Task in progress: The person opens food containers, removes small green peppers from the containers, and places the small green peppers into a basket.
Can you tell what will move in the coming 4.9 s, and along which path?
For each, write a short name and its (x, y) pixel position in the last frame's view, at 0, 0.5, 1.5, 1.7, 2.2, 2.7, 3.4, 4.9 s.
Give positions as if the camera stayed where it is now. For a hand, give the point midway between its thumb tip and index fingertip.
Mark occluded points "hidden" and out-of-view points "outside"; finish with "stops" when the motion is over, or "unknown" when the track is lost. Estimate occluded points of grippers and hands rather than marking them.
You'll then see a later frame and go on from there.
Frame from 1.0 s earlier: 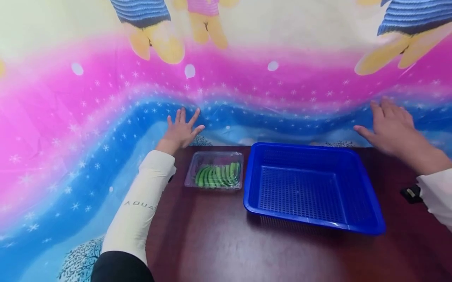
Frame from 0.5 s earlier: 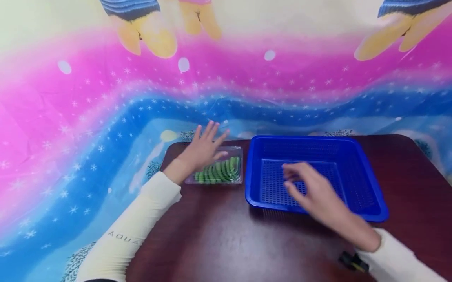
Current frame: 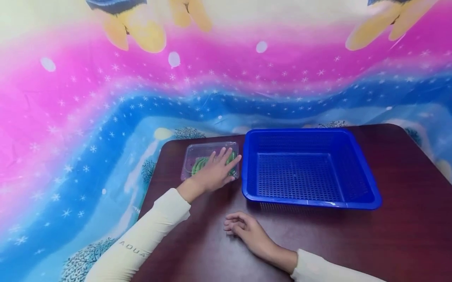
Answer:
left hand: (239, 165) (241, 169) (236, 179) (235, 180) (236, 176) (236, 174) (219, 168) (191, 171)
right hand: (230, 220) (237, 185) (241, 175) (241, 175) (244, 174) (243, 173) (239, 176) (190, 179)

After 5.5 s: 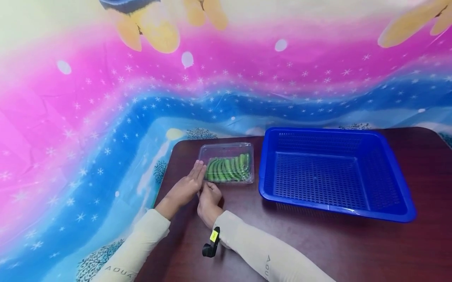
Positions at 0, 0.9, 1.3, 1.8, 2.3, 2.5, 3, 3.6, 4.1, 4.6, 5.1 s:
clear plastic clamshell container: (227, 163) (227, 161) (229, 160) (231, 160) (224, 160) (219, 163) (213, 169) (216, 173) stops
left hand: (201, 175) (203, 175) (208, 173) (204, 162) (188, 150) (175, 157) (157, 171) (163, 194) (168, 196) (169, 191) (208, 156)
right hand: (203, 182) (205, 182) (213, 181) (221, 182) (231, 185) (238, 185) (247, 184) (251, 188) (253, 189) (277, 225) (395, 218)

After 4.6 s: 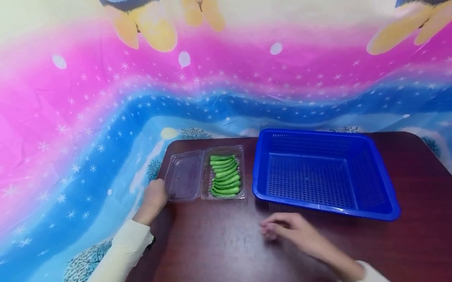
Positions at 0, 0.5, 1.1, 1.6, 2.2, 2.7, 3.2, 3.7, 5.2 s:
small green pepper: (220, 157) (220, 157) (220, 157) (231, 157) (232, 156) (232, 158) (230, 151) (245, 138) (345, 149)
left hand: (163, 190) (203, 155) (228, 157) (223, 160) (223, 161) (224, 161) (228, 155) (245, 140) (339, 154)
right hand: (269, 223) (381, 216) (377, 211) stops

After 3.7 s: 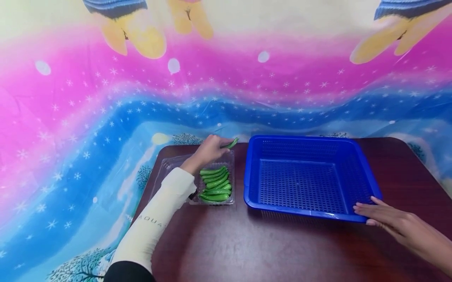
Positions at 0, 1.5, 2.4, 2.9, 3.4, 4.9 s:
small green pepper: (232, 144) (332, 155) (337, 160) (330, 162) (322, 163) (322, 163)
left hand: (235, 145) (327, 160) (333, 167) (330, 167) (331, 159) (217, 171)

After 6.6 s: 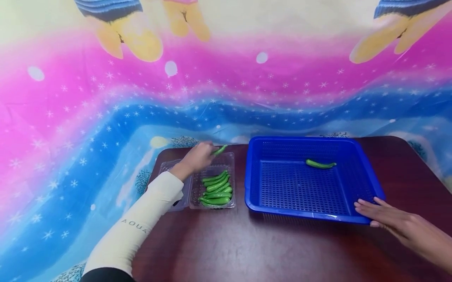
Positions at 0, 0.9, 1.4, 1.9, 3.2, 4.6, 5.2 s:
small green pepper: (220, 151) (290, 144) (326, 160) (332, 169) hidden (322, 170) (322, 170)
left hand: (219, 153) (289, 145) (320, 162) (329, 171) (333, 175) (218, 164) (214, 178)

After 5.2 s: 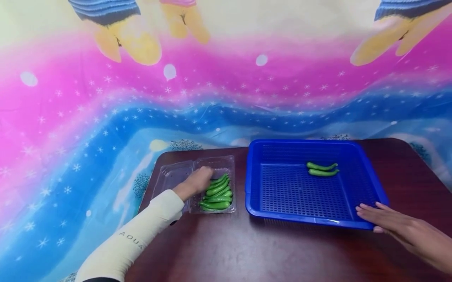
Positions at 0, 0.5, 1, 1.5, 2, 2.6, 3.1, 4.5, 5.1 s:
small green pepper: (218, 180) (217, 177) (216, 178) (219, 162) (239, 144) (263, 142) (298, 143) (338, 179) (336, 177)
left hand: (213, 181) (211, 183) (212, 182) (215, 167) (235, 149) (259, 145) (294, 146) (332, 179) (332, 180)

